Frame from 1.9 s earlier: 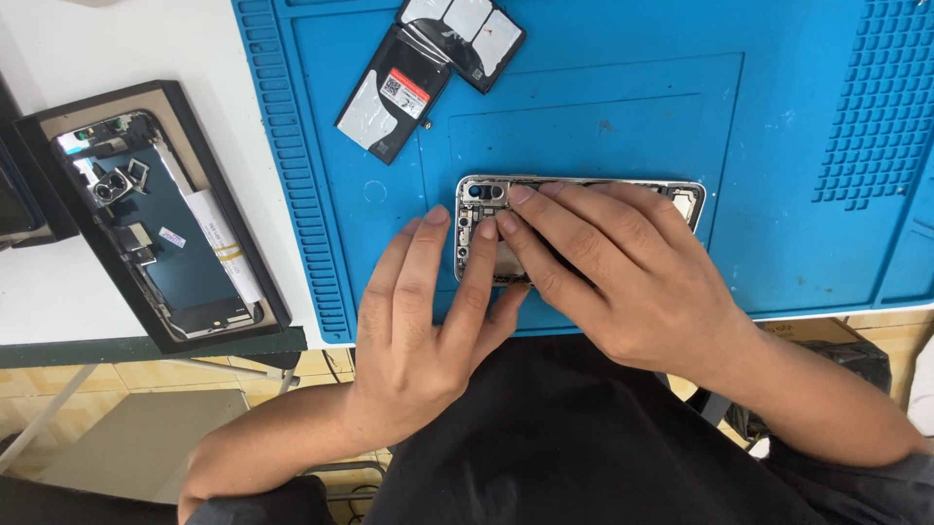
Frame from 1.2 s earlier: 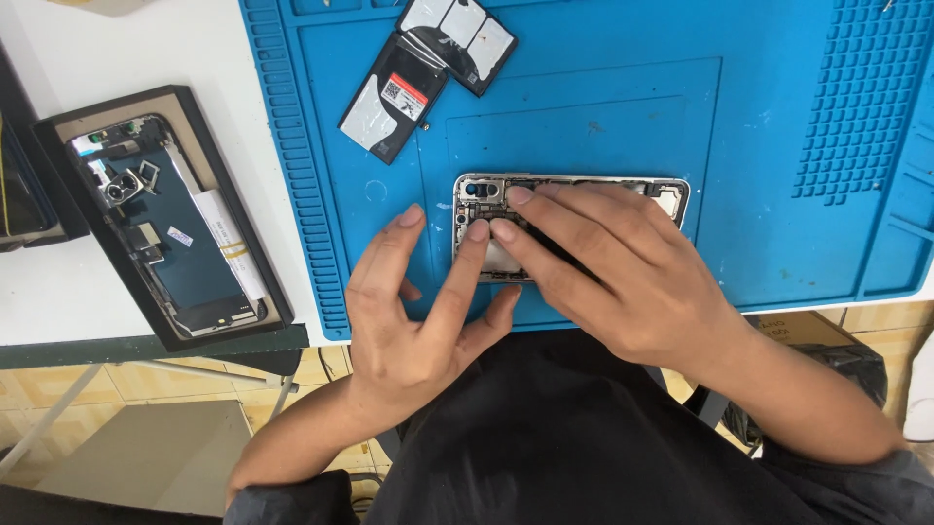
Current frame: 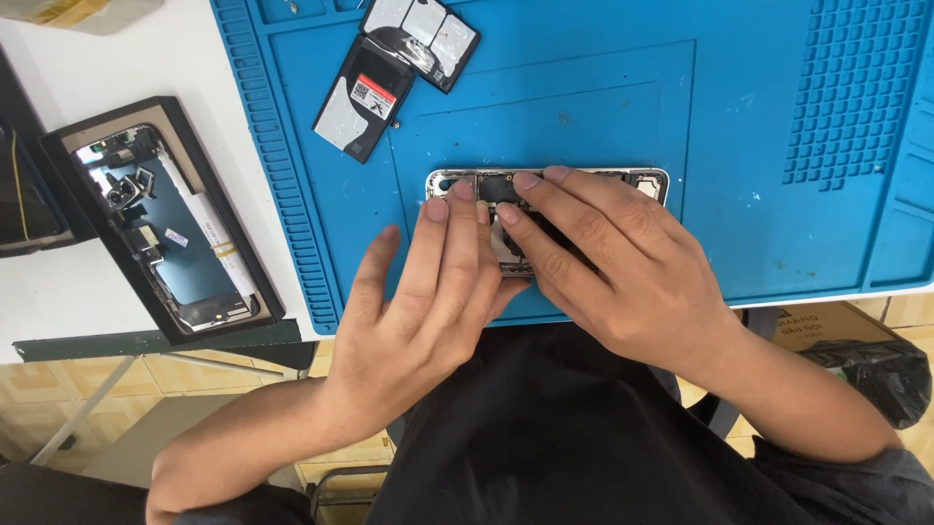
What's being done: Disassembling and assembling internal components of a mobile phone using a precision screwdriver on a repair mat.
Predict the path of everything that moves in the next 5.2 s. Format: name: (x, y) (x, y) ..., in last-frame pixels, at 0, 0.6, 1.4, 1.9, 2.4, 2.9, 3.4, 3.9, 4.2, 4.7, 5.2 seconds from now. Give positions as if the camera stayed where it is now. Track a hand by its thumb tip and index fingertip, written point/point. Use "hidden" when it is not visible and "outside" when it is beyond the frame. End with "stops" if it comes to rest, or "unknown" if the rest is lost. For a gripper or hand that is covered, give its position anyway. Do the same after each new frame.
open silver phone housing: (546, 223) (542, 225) (541, 212) (542, 212) (542, 212) (539, 208) (510, 209) (517, 213) (531, 211) (561, 216) (543, 237)
left hand: (539, 274)/(483, 205) (520, 277)/(481, 208) (505, 265)/(480, 203) (506, 267)/(485, 203) (507, 268)/(491, 206) (499, 268)/(482, 202) (467, 265)/(455, 196) (479, 263)/(474, 198) (496, 269)/(491, 201) (526, 270)/(504, 211) (524, 288)/(507, 195)
right hand: (519, 239)/(506, 208) (520, 242)/(504, 213) (517, 226)/(501, 198) (520, 215)/(504, 199) (531, 227)/(515, 197) (516, 216)/(503, 195) (511, 225)/(494, 201) (498, 215)/(493, 204) (545, 228)/(532, 196) (576, 223)/(566, 186) (537, 276)/(545, 203)

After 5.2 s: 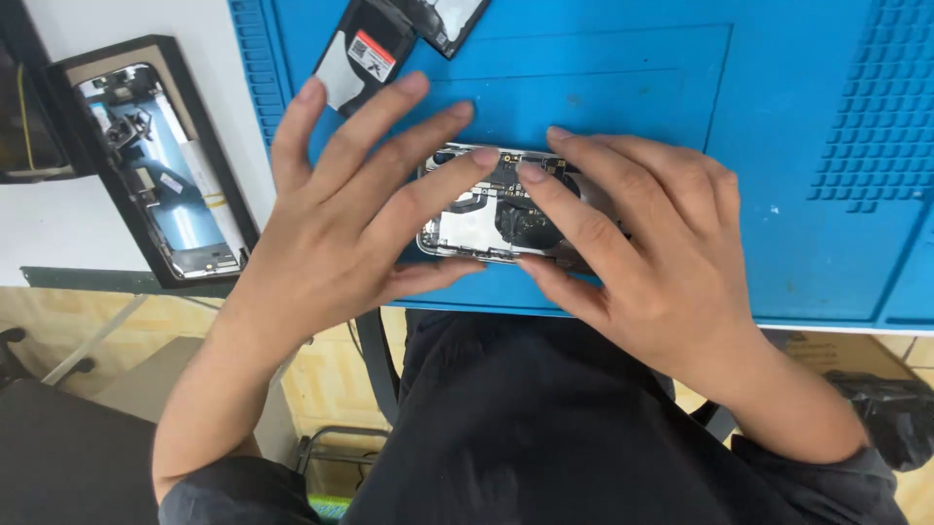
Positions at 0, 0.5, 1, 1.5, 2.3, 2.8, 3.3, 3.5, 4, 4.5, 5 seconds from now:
open silver phone housing: (522, 207) (461, 319) (439, 420) (447, 469) (440, 419) (440, 415) (437, 407) (435, 401) (432, 400) (432, 399) (433, 391)
left hand: (498, 262)/(486, 154) (410, 410)/(125, 351) (404, 448)/(401, 413) (425, 493)/(398, 473) (418, 443)/(412, 403) (428, 442)/(381, 466) (420, 431)/(406, 416) (420, 420)/(406, 406) (417, 414)/(353, 454) (417, 417)/(407, 394) (411, 397)/(406, 402)
right hand: (511, 250)/(528, 167) (492, 328)/(485, 276) (472, 419)/(486, 397) (468, 481)/(501, 450) (476, 417)/(484, 388) (485, 408)/(486, 369) (489, 402)/(494, 353) (482, 396)/(486, 355) (473, 385)/(475, 359) (472, 384)/(474, 348) (469, 380)/(473, 325)

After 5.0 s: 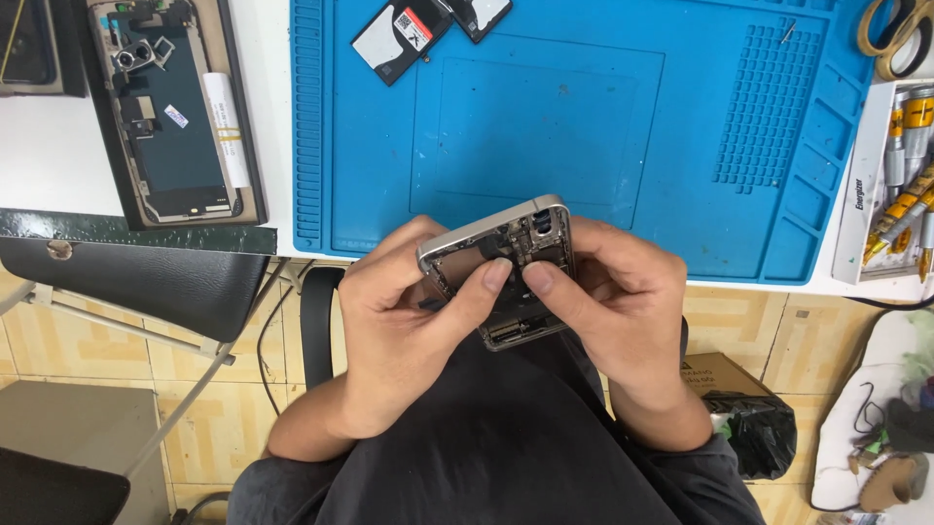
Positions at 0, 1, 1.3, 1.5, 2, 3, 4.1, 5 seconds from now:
open silver phone housing: (506, 274) (506, 266) (504, 271) (506, 272) (507, 267) (547, 163) (525, 134) (508, 140)
left hand: (502, 264)/(491, 276) (499, 259)/(480, 277) (512, 277)/(479, 294) (515, 272)/(494, 282) (515, 265)/(499, 275) (515, 223)/(508, 86) (487, 160)/(477, 93) (486, 169)/(470, 101)
right hand: (532, 270)/(532, 228) (528, 259)/(529, 216) (529, 265)/(530, 228) (529, 265)/(529, 237) (530, 264)/(529, 233) (544, 165)/(522, 98) (527, 181)/(521, 153) (482, 180)/(502, 147)

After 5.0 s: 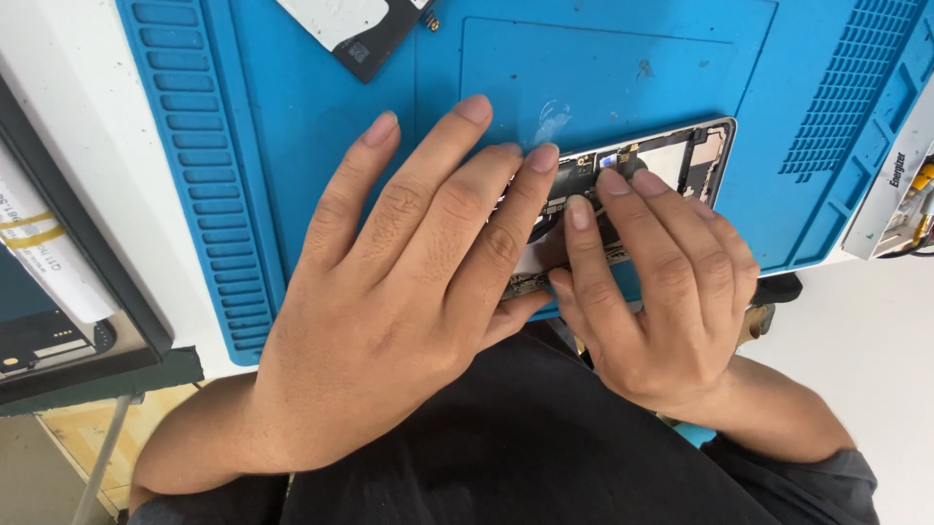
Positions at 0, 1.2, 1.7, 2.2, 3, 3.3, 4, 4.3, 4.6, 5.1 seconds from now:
open silver phone housing: (606, 214) (666, 189) (665, 184) (666, 186) (667, 188) (672, 195) (682, 223) (676, 260) (606, 313) (628, 357)
left hand: (574, 265)/(541, 149) (590, 270)/(571, 150) (592, 269)/(569, 149) (593, 271)/(571, 152) (591, 270)/(573, 152) (587, 272)/(573, 155) (582, 283)/(588, 169) (579, 288)/(616, 186) (556, 317)/(587, 261) (410, 524)/outside
right hand: (562, 275)/(572, 204) (623, 208)/(607, 198) (607, 207)/(604, 201) (609, 210)/(606, 199) (612, 207)/(604, 200) (624, 213)/(603, 199) (609, 218)/(591, 217) (610, 219)/(572, 215) (564, 246)/(545, 236) (644, 296)/(639, 281)

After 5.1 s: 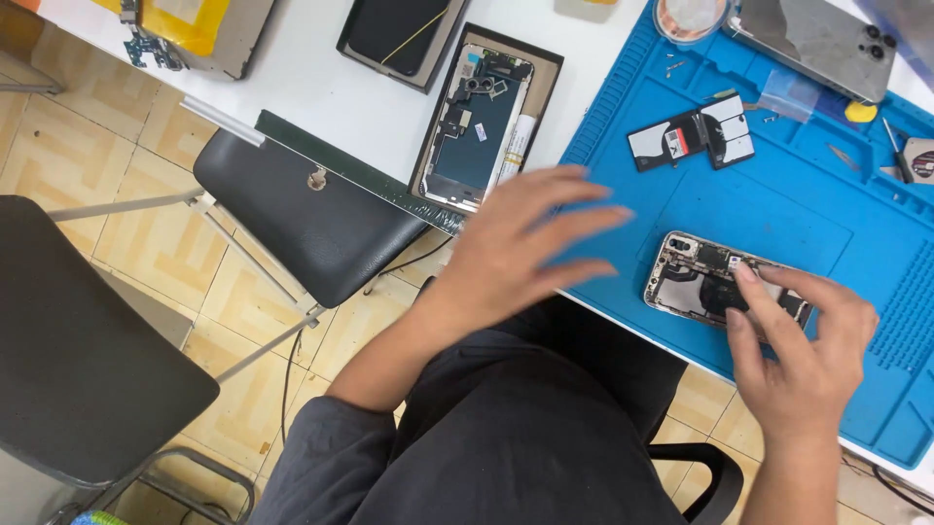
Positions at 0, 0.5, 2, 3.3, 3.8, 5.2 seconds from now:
open silver phone housing: (727, 284) (753, 303) (824, 296) (774, 255) (763, 250) (765, 261)
dual-lens camera module: (477, 85) (477, 85) (658, 361) (724, 232) (712, 223) (717, 226)
left hand: (614, 269)/(622, 216) (487, 110)/(488, 55) (722, 387)/(745, 504) (690, 282)/(700, 207) (690, 271)/(658, 248) (699, 285)/(703, 227)
right hand: (740, 299)/(740, 273) (757, 311)/(781, 280) (726, 368)/(699, 358) (748, 235)/(755, 224) (725, 237)/(725, 229) (732, 238)/(725, 226)

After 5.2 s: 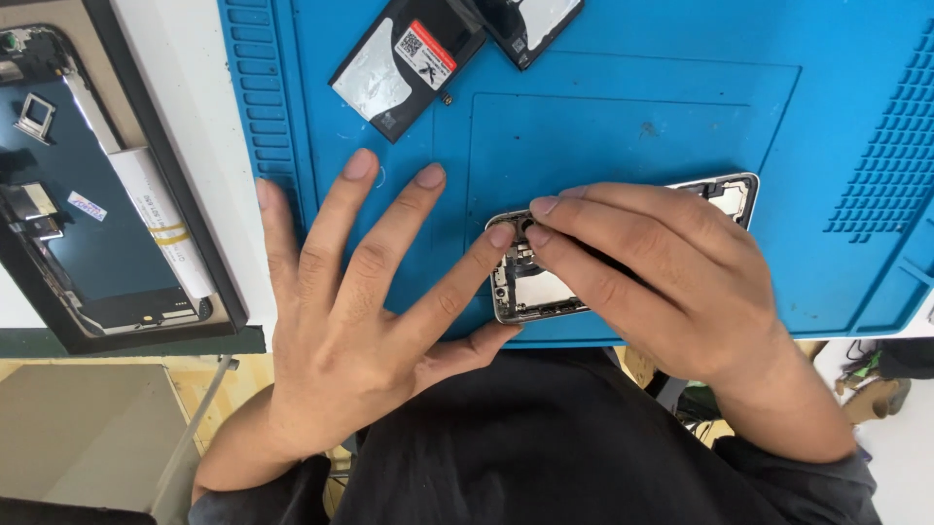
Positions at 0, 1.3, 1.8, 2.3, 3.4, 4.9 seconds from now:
open silver phone housing: (622, 251) (634, 304) (597, 494) outside (594, 510) (568, 506)
dual-lens camera module: (522, 230) (548, 259) (680, 488) hidden hidden hidden
left hand: (532, 328)/(507, 227) (503, 351)/(442, 271) outside outside outside outside
right hand: (550, 248)/(534, 228) (556, 334)/(606, 248) outside/(731, 423) outside/(695, 516) outside/(674, 495) (624, 502)/(649, 473)

